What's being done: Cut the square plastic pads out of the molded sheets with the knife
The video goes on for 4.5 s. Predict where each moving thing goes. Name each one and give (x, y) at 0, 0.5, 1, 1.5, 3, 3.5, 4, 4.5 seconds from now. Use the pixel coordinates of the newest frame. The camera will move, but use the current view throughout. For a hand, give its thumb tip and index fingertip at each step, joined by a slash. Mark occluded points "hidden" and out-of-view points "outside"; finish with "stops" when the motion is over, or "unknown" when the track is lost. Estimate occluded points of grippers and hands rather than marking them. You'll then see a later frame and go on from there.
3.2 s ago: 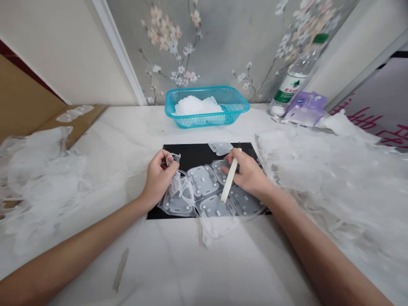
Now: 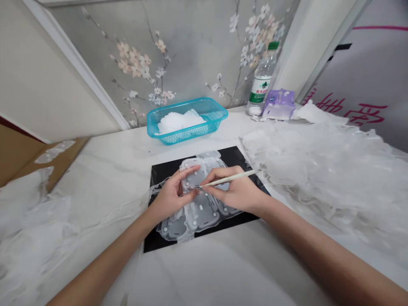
pale green craft knife: (226, 179) (224, 198) (223, 213) (232, 188) (230, 170) (236, 166) (250, 158) (247, 166)
left hand: (199, 190)/(200, 167) (199, 190)/(200, 169) (196, 188)/(200, 169) (198, 190)/(201, 168) (198, 190)/(200, 166) (197, 189)/(199, 166) (196, 189)/(199, 167) (198, 181)/(199, 172)
right hand: (206, 188)/(204, 190) (204, 193)/(201, 196) (204, 194)/(203, 199) (209, 191)/(207, 195) (214, 178)/(217, 180) (216, 174)/(220, 178) (219, 171)/(225, 173) (215, 172)/(221, 175)

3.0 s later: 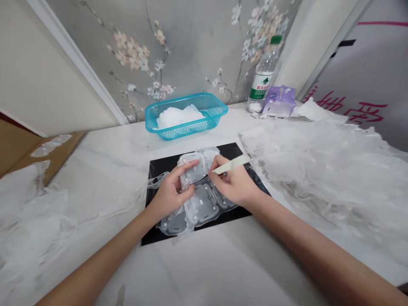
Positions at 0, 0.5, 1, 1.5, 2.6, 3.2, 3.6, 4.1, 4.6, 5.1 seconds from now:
pale green craft knife: (228, 166) (235, 162) (249, 154) (245, 162) (239, 176) (232, 179) (240, 173) (247, 175) (242, 175) (233, 177)
left hand: (196, 185)/(199, 161) (195, 184)/(198, 162) (194, 185)/(198, 162) (196, 177)/(197, 167) (194, 177)/(190, 155) (196, 182)/(197, 158) (196, 180)/(193, 156) (195, 181)/(191, 156) (195, 182)/(193, 157) (197, 183)/(195, 158)
right hand: (212, 174)/(215, 176) (215, 170)/(218, 174) (218, 167)/(223, 168) (214, 168)/(219, 171) (206, 176)/(215, 182) (204, 179)/(211, 185) (209, 177)/(216, 183) (213, 174)/(219, 180) (209, 176)/(216, 181) (205, 177)/(214, 183)

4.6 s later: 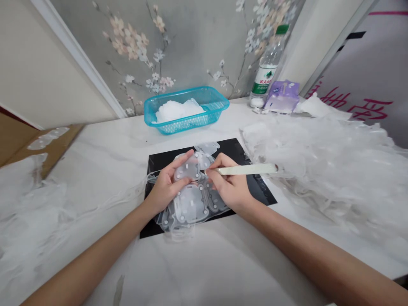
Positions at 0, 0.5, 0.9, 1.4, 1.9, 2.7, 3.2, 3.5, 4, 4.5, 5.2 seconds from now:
pale green craft knife: (242, 170) (232, 172) (232, 171) (234, 176) (236, 169) (271, 161) (250, 180) (244, 188) (246, 177) (232, 187) (239, 195)
left hand: (194, 177)/(192, 152) (195, 177)/(193, 153) (195, 177)/(192, 151) (192, 175)/(190, 151) (190, 167)/(190, 157) (195, 173)/(191, 173) (198, 173)/(196, 171) (197, 171)/(197, 170) (201, 176)/(199, 173) (196, 175)/(194, 167) (184, 167)/(186, 172)
right hand: (208, 171)/(215, 176) (204, 172)/(212, 178) (207, 170)/(215, 177) (211, 171)/(219, 178) (218, 167)/(224, 171) (222, 163)/(231, 170) (211, 174)/(216, 184) (209, 177)/(214, 187) (215, 167)/(216, 173) (199, 177)/(204, 171) (206, 186)/(207, 180)

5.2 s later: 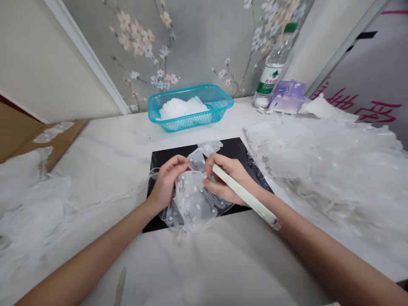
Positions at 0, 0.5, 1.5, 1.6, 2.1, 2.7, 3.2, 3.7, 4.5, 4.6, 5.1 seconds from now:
pale green craft knife: (242, 193) (257, 177) (242, 191) (242, 189) (260, 162) (249, 147) (242, 149) (228, 164) (244, 178) (238, 183) (246, 178)
translucent molded sheet of square pads: (194, 194) (193, 184) (191, 187) (191, 187) (193, 187) (193, 189) (192, 190) (193, 190) (193, 191) (192, 193) (194, 186)
left hand: (188, 164)/(189, 168) (179, 161)/(163, 169) (193, 165)/(180, 159) (192, 164)/(181, 160) (199, 173)/(197, 158) (202, 177)/(203, 163) (204, 183)/(206, 166) (205, 188)/(208, 167) (204, 187)/(202, 162) (203, 186)/(201, 164) (188, 163)/(187, 160)
right hand: (209, 183)/(210, 177) (227, 160)/(232, 157) (206, 169)/(217, 167) (203, 173)/(214, 170) (225, 140)/(230, 141) (212, 164)/(206, 165) (210, 170)/(206, 173) (207, 177)/(202, 182) (211, 162)/(212, 161) (202, 173)/(212, 167) (215, 158)/(227, 156)

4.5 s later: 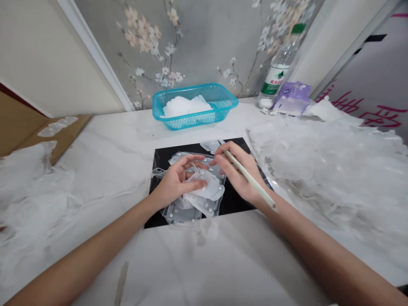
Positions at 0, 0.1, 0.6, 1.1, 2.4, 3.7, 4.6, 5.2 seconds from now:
pale green craft knife: (247, 177) (240, 182) (249, 177) (261, 172) (246, 182) (248, 170) (240, 177) (242, 174)
translucent molded sheet of square pads: (195, 189) (195, 191) (197, 184) (200, 179) (202, 182) (199, 184) stops
left hand: (207, 185)/(205, 160) (206, 184)/(204, 162) (191, 160)/(190, 158) (184, 170)/(185, 175) (207, 182)/(212, 181) (204, 177)/(207, 159) (206, 181)/(211, 164) (206, 181)/(212, 163)
right hand: (215, 161)/(216, 159) (205, 171)/(215, 165) (218, 156)/(231, 155) (233, 145)/(249, 146) (222, 155)/(227, 160) (210, 172)/(211, 180) (210, 177)/(209, 185) (210, 176)/(210, 185)

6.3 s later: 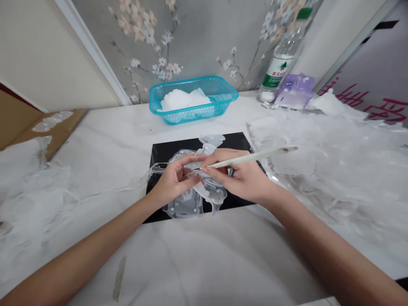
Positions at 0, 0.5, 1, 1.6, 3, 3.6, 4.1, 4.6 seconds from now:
pale green craft knife: (245, 158) (240, 163) (234, 167) (233, 167) (233, 155) (239, 151) (265, 148) (230, 172)
left hand: (204, 178)/(209, 159) (204, 179)/(211, 161) (205, 180)/(211, 164) (205, 179)/(210, 163) (206, 180)/(211, 162) (207, 180)/(211, 157) (202, 181)/(207, 154) (196, 169)/(200, 154)
right hand: (206, 169)/(206, 174) (205, 171)/(204, 179) (205, 173)/(204, 180) (202, 173)/(202, 182) (206, 170)/(206, 176) (209, 168)/(211, 176) (220, 157)/(219, 163) (214, 156)/(228, 158)

